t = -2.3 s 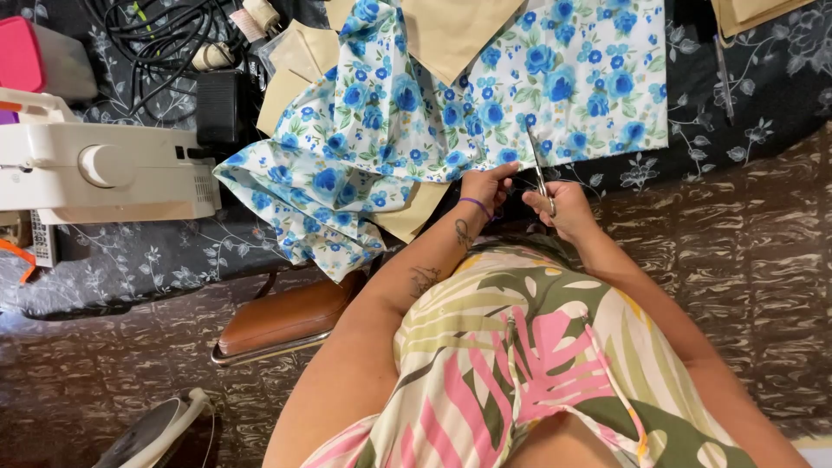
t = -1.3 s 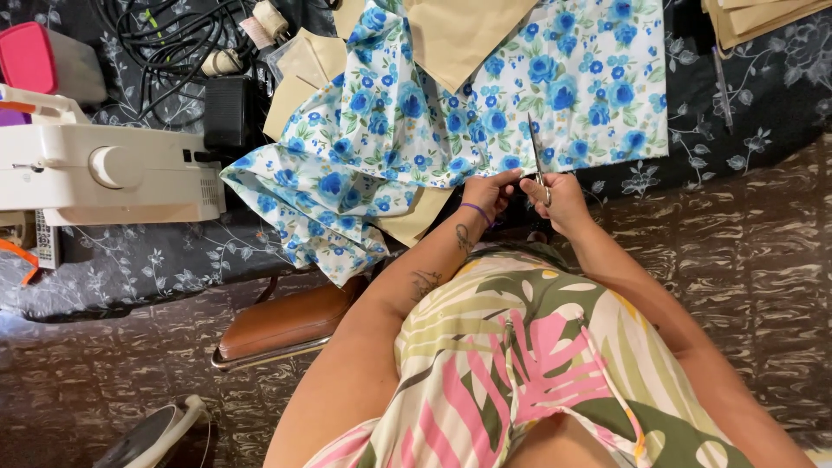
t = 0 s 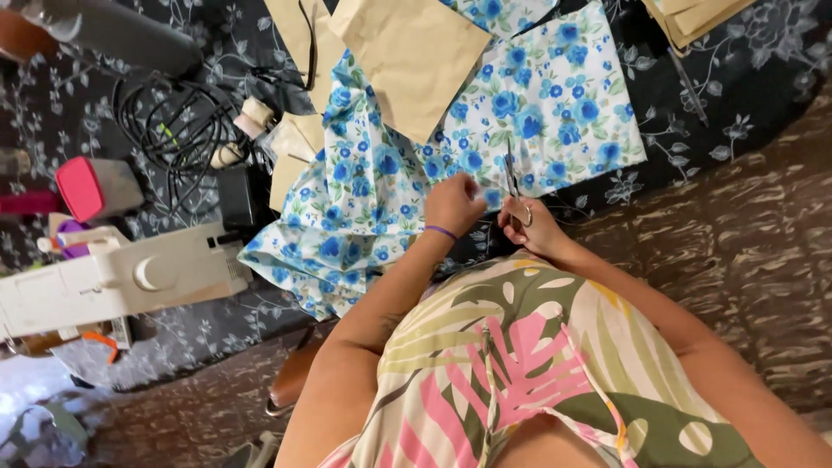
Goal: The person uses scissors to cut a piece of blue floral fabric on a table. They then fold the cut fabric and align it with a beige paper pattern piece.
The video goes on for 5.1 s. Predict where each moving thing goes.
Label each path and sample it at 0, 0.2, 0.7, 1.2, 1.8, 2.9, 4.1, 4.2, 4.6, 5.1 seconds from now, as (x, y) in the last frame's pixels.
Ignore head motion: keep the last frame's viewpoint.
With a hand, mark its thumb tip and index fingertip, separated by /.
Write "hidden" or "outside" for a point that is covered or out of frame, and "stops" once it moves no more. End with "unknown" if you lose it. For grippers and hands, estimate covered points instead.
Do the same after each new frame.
metal scissors: (512, 186) (501, 189) (493, 178) (490, 170) (488, 170) (486, 170) (497, 166) (497, 163) stops
large blue floral fabric: (377, 189) (369, 187) (368, 172) (365, 165) stops
left hand: (485, 202)/(475, 194) (476, 222)/(483, 178) (462, 197)/(469, 190) (455, 195)/(459, 187) (456, 194)/(459, 186) (456, 190)/(457, 182) (448, 186)/(450, 179) stops
right hand: (506, 191)/(503, 218) (495, 190)/(490, 215) (484, 173)/(475, 197) (478, 165)/(470, 194) (476, 162)/(469, 186) (470, 161)/(469, 187) (477, 162)/(484, 190) (478, 157)/(486, 186) (480, 159)/(491, 184) (478, 161)/(492, 183)

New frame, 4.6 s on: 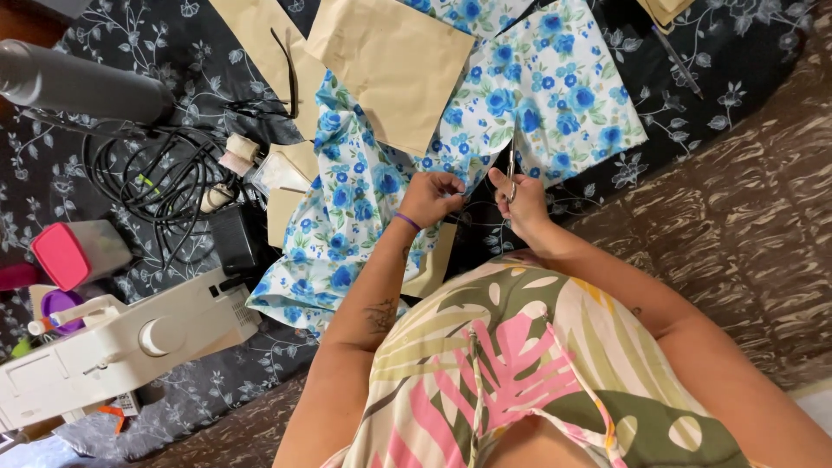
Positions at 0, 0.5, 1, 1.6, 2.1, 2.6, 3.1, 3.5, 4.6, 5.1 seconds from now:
metal scissors: (511, 165) (513, 165) (517, 142) (514, 139) (513, 136) (516, 138) (518, 130) (514, 118) (515, 111) (509, 102)
right hand: (490, 167)/(505, 190) (488, 170)/(505, 189) (496, 148)/(511, 171) (494, 146)/(509, 168) (489, 144)/(504, 167) (491, 149)/(509, 169) (495, 139)/(512, 161) (490, 130)/(510, 151) (493, 120)/(511, 141) (487, 109)/(505, 133)

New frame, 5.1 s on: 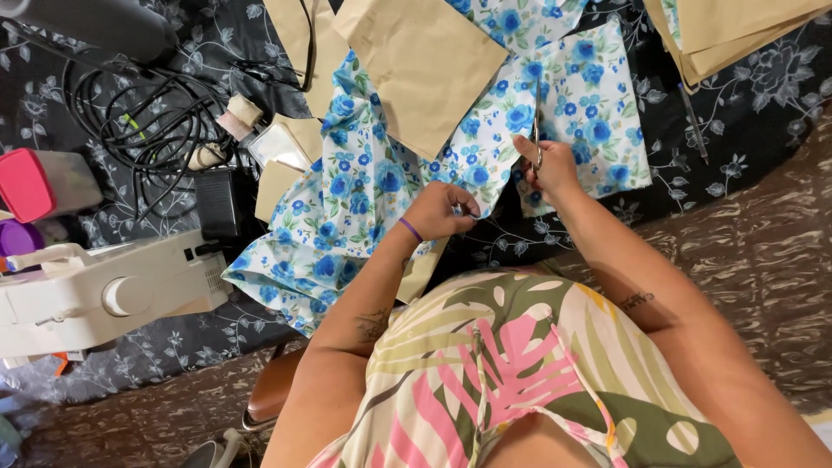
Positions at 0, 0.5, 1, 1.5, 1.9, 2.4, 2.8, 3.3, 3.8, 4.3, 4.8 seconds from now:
metal scissors: (537, 130) (538, 131) (540, 120) (536, 111) (536, 112) (533, 95) (534, 97) (536, 97) (534, 90) (615, 158) (633, 197)
large blue floral fabric: (369, 186) (369, 186) (367, 188) (364, 191) (364, 190) (362, 191) (361, 191) (361, 192) (362, 193) (367, 195) (373, 204)
left hand: (472, 222)/(476, 214) (471, 220)/(475, 213) (470, 221)/(476, 214) (469, 223)/(475, 216) (470, 223)/(475, 215) (468, 225)/(474, 217) (467, 223)/(473, 216) (467, 225)/(473, 215) (468, 225)/(474, 216) (465, 229)/(466, 228) (556, 210)/(577, 182)
right hand: (514, 132)/(526, 159) (513, 139)/(533, 167) (519, 122)/(536, 151) (516, 121)/(538, 144) (514, 125)/(538, 145) (513, 104)/(535, 124) (515, 110)/(537, 130) (518, 106)/(538, 128) (511, 101)/(536, 120) (593, 186)/(620, 170) (621, 224)/(638, 217)

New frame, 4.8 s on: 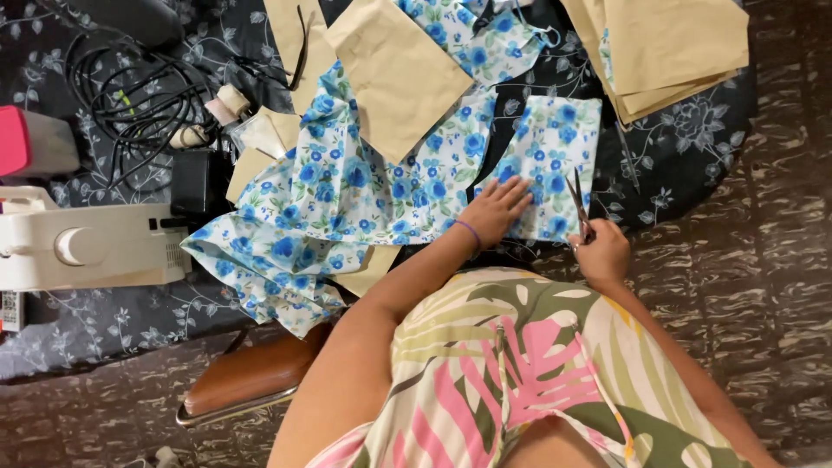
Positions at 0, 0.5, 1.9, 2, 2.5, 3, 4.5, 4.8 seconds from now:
metal scissors: (580, 212) (618, 187) (632, 195) (633, 196) (633, 196) (633, 196) (631, 198) (614, 224)
small blue floral fabric piece: (546, 169) (546, 169) (547, 185) (549, 182) (559, 166) (503, 193) (502, 185) (502, 185)
left hand: (514, 220)/(533, 196) (525, 219)/(530, 180) (548, 128)/(542, 121) (556, 129)/(553, 118) (499, 188)/(489, 192) (465, 129)/(465, 101) (573, 228)/(576, 168) (573, 226)/(576, 168)
right hand: (571, 239)/(586, 234) (605, 223)/(635, 198) (577, 129)/(580, 98) (583, 127)/(583, 87) (605, 142)/(618, 132) (561, 187)/(567, 182) (614, 245)/(633, 212) (606, 258)/(611, 234)

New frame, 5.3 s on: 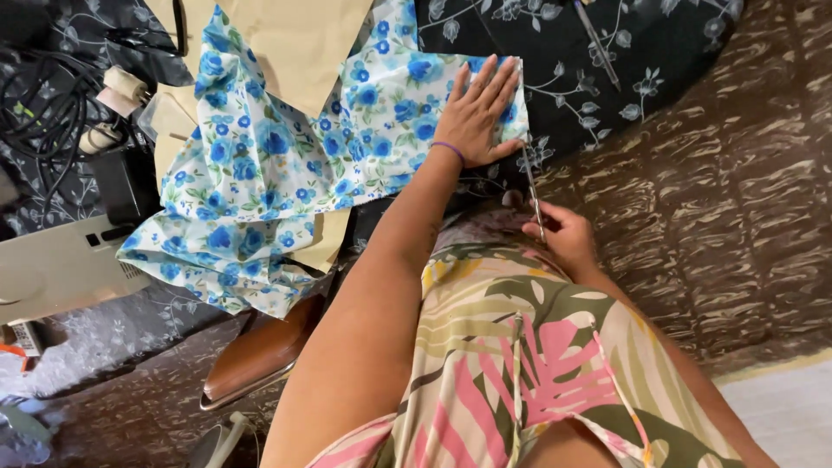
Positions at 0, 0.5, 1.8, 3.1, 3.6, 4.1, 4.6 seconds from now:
metal scissors: (534, 195) (538, 207) (532, 187) (528, 184) (528, 183) (526, 169) (529, 175)
left hand: (528, 144)/(520, 73) (520, 163)/(524, 107) (523, 146)/(526, 140) (522, 145)/(520, 141) (515, 144)/(517, 130) (519, 143)/(515, 136) (516, 142)/(524, 130)
right hand: (524, 227)/(534, 202) (532, 236)/(536, 216) (518, 204)/(524, 192) (516, 202)/(518, 198) (515, 198)/(520, 197) (512, 184)/(518, 186) (515, 189)/(520, 189)

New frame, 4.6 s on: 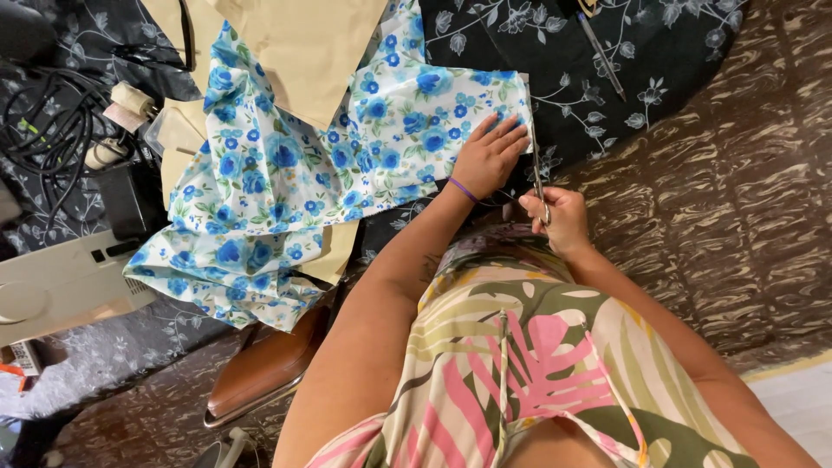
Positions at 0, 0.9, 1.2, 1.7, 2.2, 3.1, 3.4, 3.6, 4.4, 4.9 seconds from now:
metal scissors: (538, 182) (536, 182) (534, 184) (536, 177) (534, 175) (536, 166) (538, 163) (537, 164) (542, 154) (561, 129)
left hand: (523, 150)/(531, 138) (532, 150)/(528, 149) (533, 151)/(527, 151) (534, 156)/(528, 158) (533, 156)/(527, 159) (530, 162)/(527, 166) (529, 163)/(527, 168) (528, 164)/(526, 167) (526, 166)/(527, 168) (512, 196)/(520, 156)
right hand: (523, 196)/(527, 197) (518, 198)/(524, 198) (520, 203)/(523, 200) (520, 192)/(525, 193) (519, 193)/(523, 197) (524, 186)/(526, 190) (526, 185)/(526, 188) (526, 187)/(526, 189) (528, 175)/(528, 176) (542, 152)/(549, 152)

